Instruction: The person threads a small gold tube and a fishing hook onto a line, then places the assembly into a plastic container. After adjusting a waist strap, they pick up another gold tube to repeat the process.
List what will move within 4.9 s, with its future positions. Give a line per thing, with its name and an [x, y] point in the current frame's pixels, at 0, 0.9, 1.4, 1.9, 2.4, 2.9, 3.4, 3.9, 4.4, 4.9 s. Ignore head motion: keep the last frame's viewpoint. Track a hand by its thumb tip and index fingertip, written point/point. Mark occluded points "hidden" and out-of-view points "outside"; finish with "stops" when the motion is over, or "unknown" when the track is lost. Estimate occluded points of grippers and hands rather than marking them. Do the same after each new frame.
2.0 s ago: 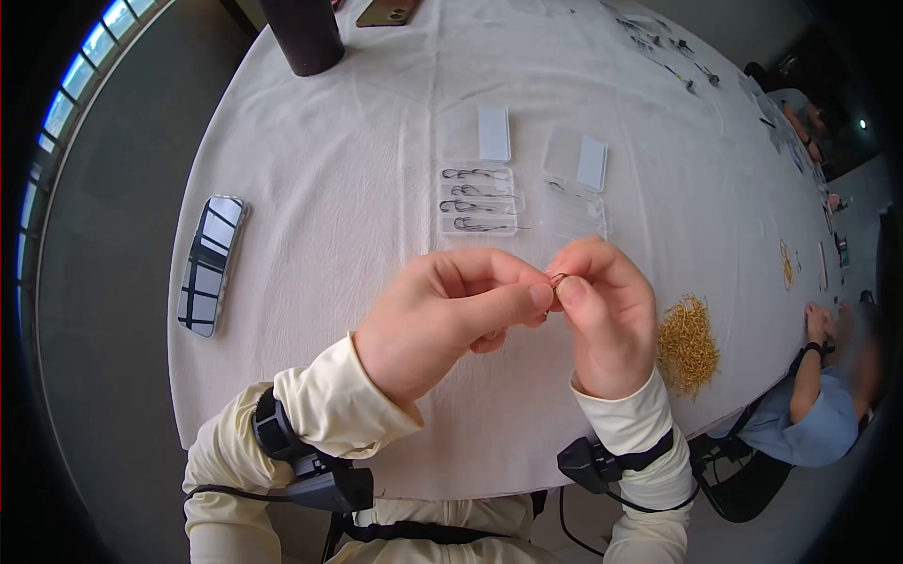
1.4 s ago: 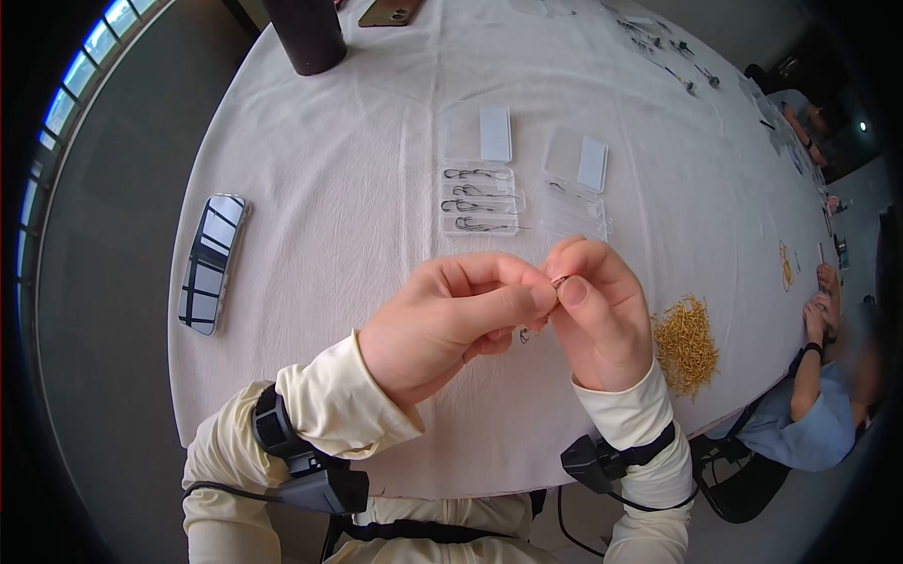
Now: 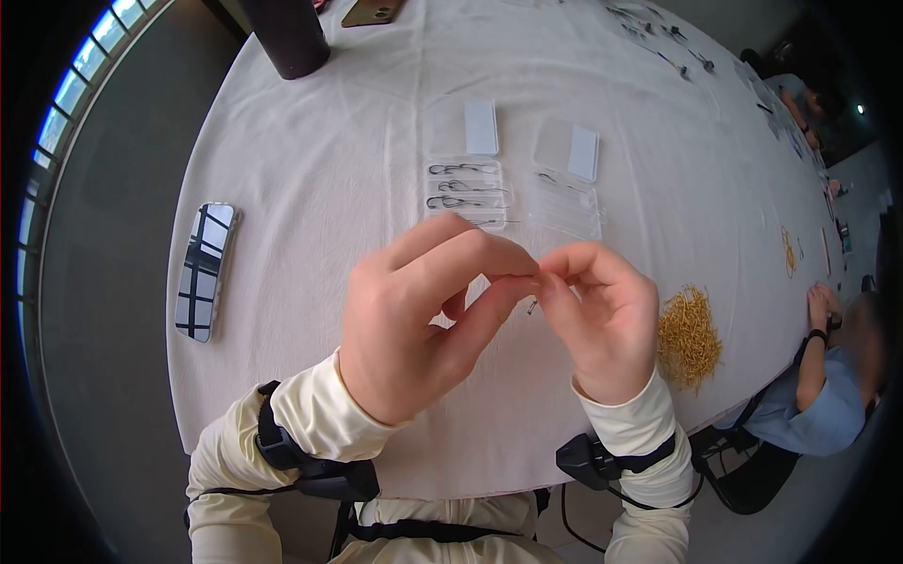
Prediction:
fishing hook rig with line and gold tube: [538, 286] [535, 274] [530, 270] [530, 270] [526, 272] [524, 277] [532, 271] [531, 278] [542, 274] [542, 271]
left hand: [506, 284]/[515, 276] [504, 281]/[507, 269] [497, 255]/[492, 251] [499, 259]/[491, 251] [507, 265]/[505, 257] [511, 254]/[509, 256] [519, 255]/[516, 257] [517, 269]/[511, 259] [516, 293]/[531, 287] [506, 284]/[520, 272]
right hand: [534, 283]/[533, 278] [541, 276]/[539, 271] [563, 264]/[558, 252] [567, 267]/[561, 256] [539, 269]/[530, 258] [534, 278]/[533, 267] [535, 280]/[544, 271] [542, 284]/[554, 276] [551, 289]/[565, 283] [548, 283]/[558, 271]

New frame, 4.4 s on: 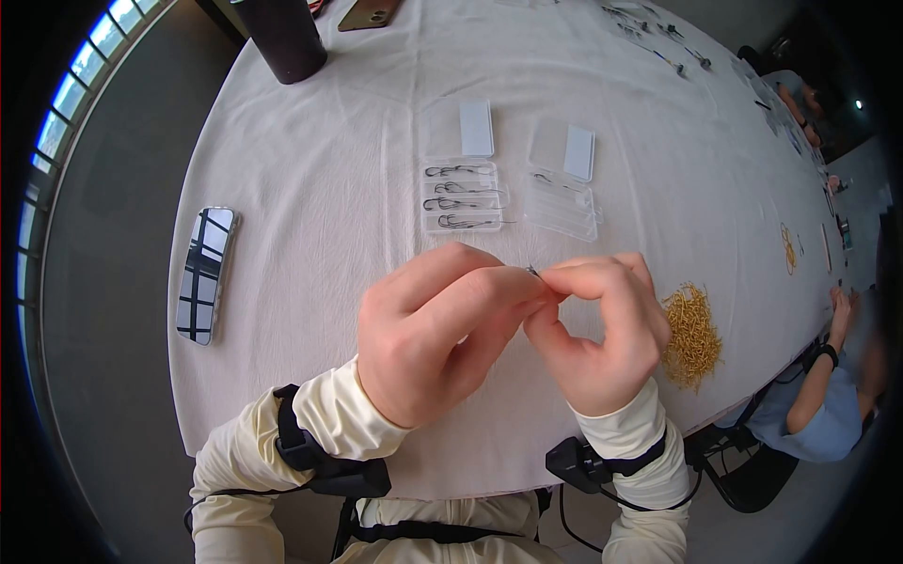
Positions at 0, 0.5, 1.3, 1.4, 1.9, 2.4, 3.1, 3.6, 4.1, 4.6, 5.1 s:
fishing hook rig with line and gold tube: [535, 274] [535, 270] [528, 274] [532, 289] [537, 297] [540, 286] [526, 285] [540, 291] [534, 288] [521, 290] [528, 279]
left hand: [509, 293]/[523, 287] [498, 284]/[511, 272] [490, 280]/[494, 271] [499, 297]/[505, 288] [503, 298]/[511, 291] [508, 291]/[506, 284] [494, 263]/[490, 258] [510, 296]/[505, 287] [499, 290]/[498, 286] [511, 276]/[507, 279] [510, 262]/[510, 262]
right hand: [545, 289]/[557, 283] [541, 283]/[550, 270] [564, 284]/[563, 267] [565, 287]/[564, 271] [562, 299]/[570, 295] [569, 268]/[565, 278] [553, 286]/[561, 292] [554, 288]/[557, 297] [543, 299]/[549, 284] [536, 296]/[544, 285] [554, 291]/[560, 295]

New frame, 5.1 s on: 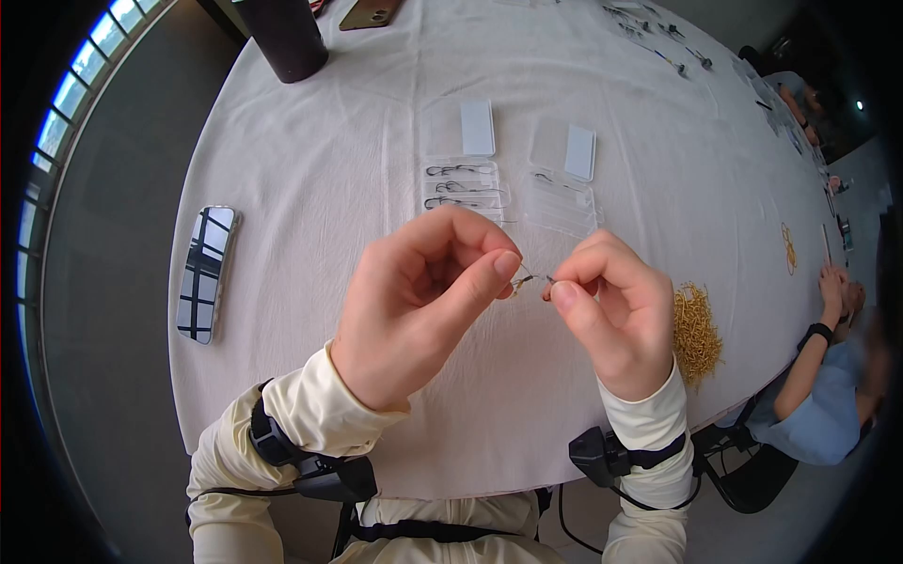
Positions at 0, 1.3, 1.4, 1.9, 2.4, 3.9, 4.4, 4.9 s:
fishing hook rig with line and gold tube: [529, 279] [543, 300] [543, 303] [533, 286] stops
left hand: [511, 263]/[511, 262] [521, 304]/[524, 292] [516, 304]/[521, 292] [506, 309]/[528, 306] [523, 315]/[521, 303] [506, 304]/[505, 282] [503, 303]/[516, 279] [505, 303]/[505, 290]
right hand: [555, 291]/[560, 295] [544, 298]/[539, 301] [549, 296]/[541, 302] [547, 297]/[542, 300] [543, 296]/[541, 296] [534, 291]/[522, 277] stops

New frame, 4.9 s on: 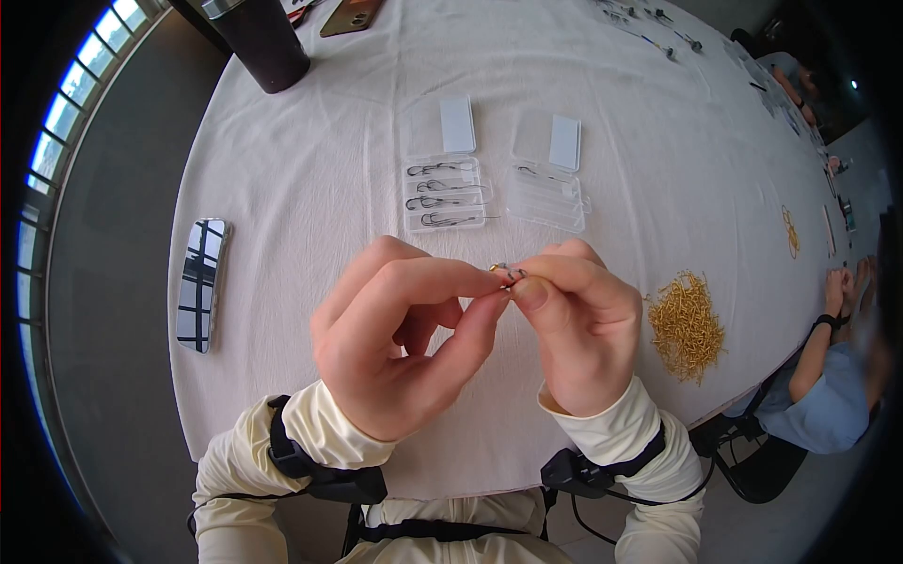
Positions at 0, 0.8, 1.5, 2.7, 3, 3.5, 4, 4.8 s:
fishing hook rig with line and gold tube: [509, 275] [517, 268] [508, 270] [484, 253] [471, 253] [479, 252] [470, 245] [465, 252]
left hand: [481, 301]/[477, 287] [483, 294]/[478, 274] [478, 298]/[481, 281] [436, 254]/[433, 239] [443, 245]/[427, 235] [436, 226]/[425, 222] [421, 214]/[407, 207] [431, 233]/[415, 232]
right hand: [506, 290]/[499, 269] [518, 293]/[504, 272] [512, 294]/[495, 274] [509, 283]/[496, 270] [517, 273]/[513, 210] [487, 289]/[471, 276] [490, 288]/[467, 272] [486, 298]/[479, 257]

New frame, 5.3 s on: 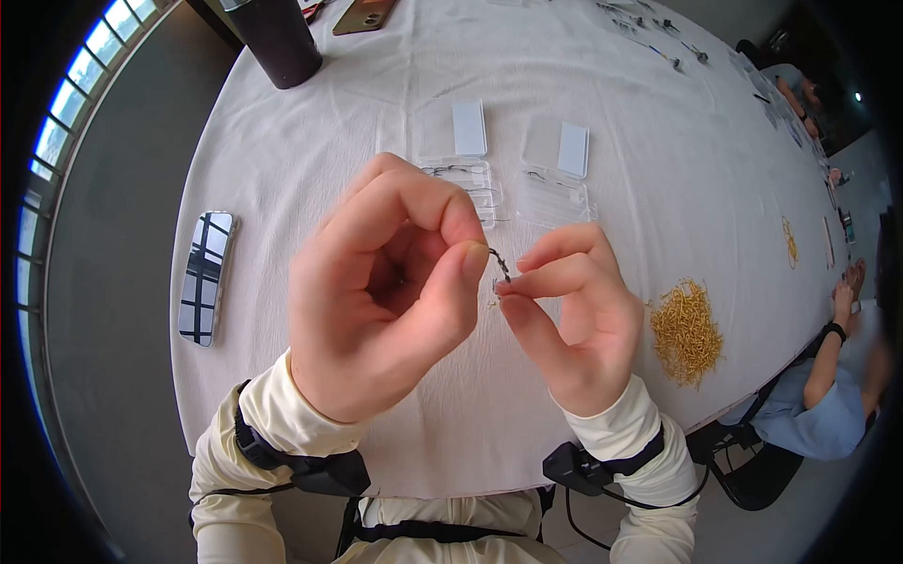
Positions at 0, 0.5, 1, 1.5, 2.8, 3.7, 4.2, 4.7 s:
fishing hook rig with line and gold tube: [504, 274] [494, 267] [491, 258] [522, 295] [493, 279] [517, 291] [519, 293] [514, 298]
left hand: [479, 258]/[460, 252] [438, 220]/[428, 211] [418, 192]/[410, 190] [417, 227]/[425, 204] [459, 229]/[444, 246] [474, 253]/[459, 272] stops
right hand: [509, 299]/[513, 286] [508, 303]/[514, 294] [520, 308]/[508, 278] [533, 295]/[551, 263] [515, 307]/[515, 281] [534, 307]/[533, 290] [544, 297]/[549, 288] [516, 321]/[531, 302]

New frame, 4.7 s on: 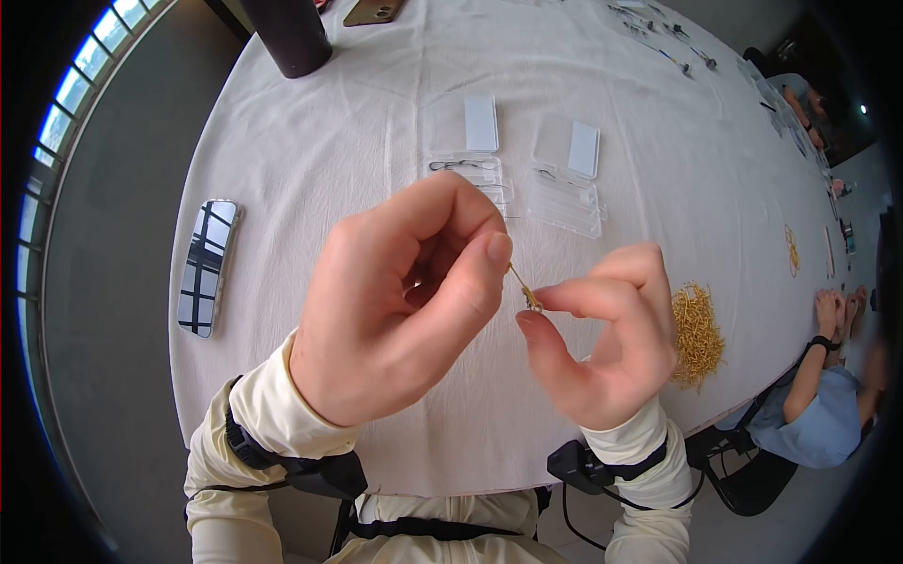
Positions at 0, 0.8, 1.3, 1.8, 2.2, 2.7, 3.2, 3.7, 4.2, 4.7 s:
fishing hook rig with line and gold tube: [529, 296] [517, 276] [510, 290] [521, 294] [523, 297] [564, 298] [582, 312] stops
left hand: [496, 250]/[479, 265] [474, 230]/[469, 240] [475, 234]/[473, 241] unknown
right hand: [527, 319]/[545, 301] [530, 326]/[541, 320] [517, 336]/[529, 318] [527, 331]/[535, 311] [531, 329]/[534, 314] [574, 284]/[562, 294] [591, 288]/[585, 301] [602, 286]/[583, 306] [603, 283]/[584, 302] [607, 282]/[592, 296]

